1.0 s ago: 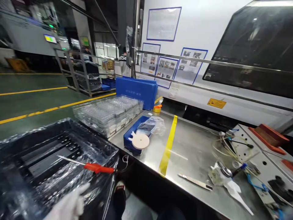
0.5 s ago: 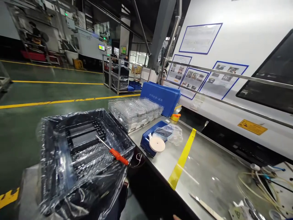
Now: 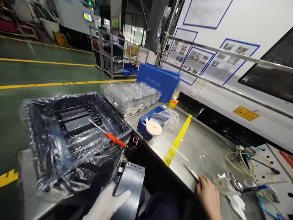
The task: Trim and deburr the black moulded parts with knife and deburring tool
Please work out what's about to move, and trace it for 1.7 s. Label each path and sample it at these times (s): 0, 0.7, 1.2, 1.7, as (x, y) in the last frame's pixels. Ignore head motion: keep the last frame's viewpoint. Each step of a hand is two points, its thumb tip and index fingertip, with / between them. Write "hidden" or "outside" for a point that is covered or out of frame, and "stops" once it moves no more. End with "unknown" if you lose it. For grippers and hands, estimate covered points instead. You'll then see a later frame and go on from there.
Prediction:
cream-handled trimming knife: (194, 174) (184, 197) (157, 218) outside
black moulded plastic housing: (129, 191) (126, 209) (120, 217) (122, 209)
left hand: (127, 191)/(126, 184) (127, 193)/(131, 186) (120, 213)/(120, 188) (118, 191)/(119, 180)
right hand: (201, 184)/(198, 179) (185, 200)/(179, 206) outside/(155, 213) outside

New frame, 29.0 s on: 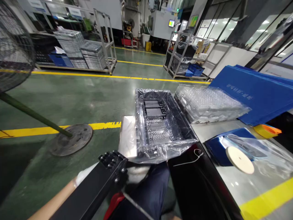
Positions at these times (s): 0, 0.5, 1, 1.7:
black moulded plastic housing: (94, 191) (110, 198) (123, 204) (122, 204)

